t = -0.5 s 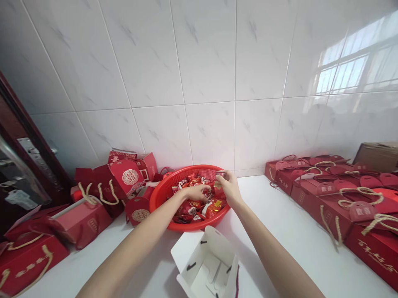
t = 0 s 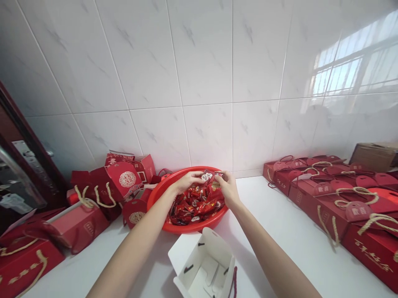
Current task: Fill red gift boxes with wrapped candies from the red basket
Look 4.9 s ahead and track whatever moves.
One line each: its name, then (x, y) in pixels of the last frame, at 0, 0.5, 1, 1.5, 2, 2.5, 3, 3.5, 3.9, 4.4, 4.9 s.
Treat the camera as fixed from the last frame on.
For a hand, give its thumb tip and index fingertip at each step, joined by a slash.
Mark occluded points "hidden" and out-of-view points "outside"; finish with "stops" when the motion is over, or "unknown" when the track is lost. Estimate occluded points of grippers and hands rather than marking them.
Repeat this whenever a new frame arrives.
bunch of red and gold candy packets: (215, 182) (215, 183) (215, 185) (215, 185) (215, 185) (213, 184) (207, 185) (209, 182) (209, 181) (210, 179) (206, 181)
left hand: (206, 183)/(211, 177) (200, 178)/(209, 175) (190, 182)/(195, 183) (180, 188)/(179, 189) (178, 191)/(181, 190) (199, 171)/(195, 170) (204, 172)/(202, 175) (181, 193)/(185, 188) (186, 192)/(190, 189) (200, 171)/(198, 175) (201, 177)/(202, 175)
right hand: (215, 174)/(215, 174) (214, 175)/(214, 175) (215, 175)/(214, 175) (213, 176)/(213, 176) (213, 177)/(213, 175) (210, 177)/(210, 176) (204, 181)/(205, 183) (211, 174)/(212, 177) (212, 173)/(212, 176) (214, 172)/(213, 173) (210, 174)/(206, 175)

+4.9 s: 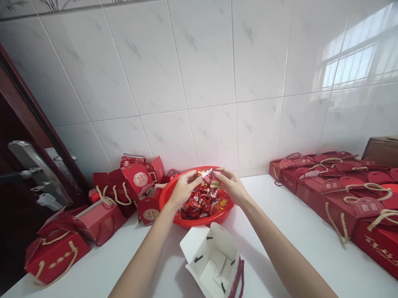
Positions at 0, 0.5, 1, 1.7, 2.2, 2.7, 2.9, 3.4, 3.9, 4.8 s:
red gift box with dark red cord handles: (214, 262) (214, 262) (214, 262) (214, 262) (214, 262) (219, 270) (220, 274) (221, 274) (222, 278) (232, 279)
bunch of red and gold candy packets: (212, 179) (210, 203) (220, 188) (238, 173) (231, 187) (208, 250) (217, 286) (217, 286) (217, 286) hidden
small red wrapped candy: (198, 177) (194, 193) (199, 195) (204, 197) (210, 231) hidden hidden hidden hidden hidden
left hand: (207, 176)/(209, 174) (204, 195)/(207, 194) (194, 189)/(198, 182) (211, 207)/(209, 205) (214, 248)/(215, 227) (195, 280)/(194, 255) (191, 286)/(196, 247) (190, 287)/(198, 243) unknown
right hand: (215, 172)/(212, 173) (208, 193)/(203, 195) (217, 180)/(215, 179) (238, 165)/(234, 166) (225, 177)/(223, 177) (197, 230)/(194, 232) (203, 240)/(198, 244) (207, 234)/(202, 236) outside/(231, 285) (240, 260)/(238, 235)

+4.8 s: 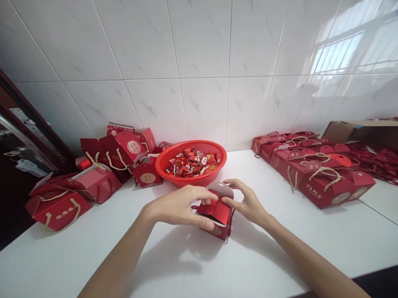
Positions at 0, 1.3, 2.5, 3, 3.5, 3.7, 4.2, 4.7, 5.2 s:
red gift box with dark red cord handles: (216, 215) (219, 211) (221, 207) (223, 200) (222, 198) (227, 200) (229, 196) (241, 188) (287, 176)
left hand: (215, 225)/(219, 208) (218, 204)/(214, 199) (219, 197)/(218, 190) (215, 179)/(221, 169) (222, 198)/(219, 165) (221, 195)/(222, 176) (229, 195)/(225, 189) (230, 202)/(218, 174) (222, 210)/(212, 217)
right hand: (223, 198)/(222, 185) (234, 196)/(234, 204) (230, 179)/(228, 178) (216, 181)/(217, 174) (219, 178)/(218, 170) (223, 179)/(221, 171) (231, 176)/(234, 183) (241, 161)/(243, 166) (305, 145)/(307, 150)

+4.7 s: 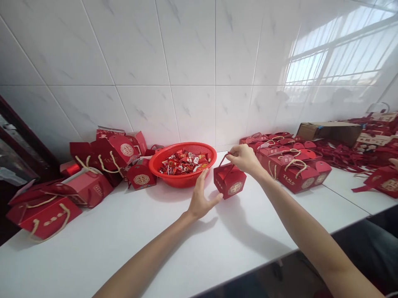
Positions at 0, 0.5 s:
red gift box with dark red cord handles: (229, 180) (265, 166)
left hand: (221, 194)/(209, 170) (214, 202)/(206, 208)
right hand: (229, 156)/(230, 161) (276, 140)/(277, 144)

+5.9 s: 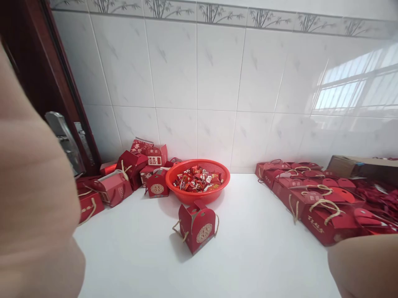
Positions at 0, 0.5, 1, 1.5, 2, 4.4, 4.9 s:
red gift box with gold rope handles: (198, 227) (198, 227) (197, 235) (197, 229) (200, 229) (201, 224) (201, 220)

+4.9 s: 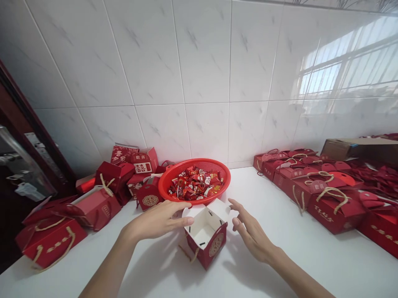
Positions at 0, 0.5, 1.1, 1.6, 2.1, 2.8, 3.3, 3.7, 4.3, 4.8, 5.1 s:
red and white wrapped candy: hidden hidden hidden hidden hidden hidden (198, 172) (198, 175) (199, 171) (206, 169) (207, 167)
left hand: (195, 217)/(193, 219) (193, 218)/(193, 216) (186, 188)/(186, 189) (204, 203)/(211, 189) (200, 195)/(204, 193) (198, 176)/(196, 172) (194, 173)/(197, 167) (196, 177)/(197, 164) (197, 172)/(194, 164) (195, 172)/(196, 167) (195, 174)/(196, 171)
right hand: (234, 218)/(227, 201) (236, 219)/(227, 205) (241, 215)/(231, 205) (240, 214)/(233, 204) (238, 220)/(231, 207) (235, 203)/(228, 198) (191, 176)/(192, 168) (197, 172)/(202, 173) (198, 172)/(203, 174) (204, 169)/(208, 169) (204, 167)/(206, 169)

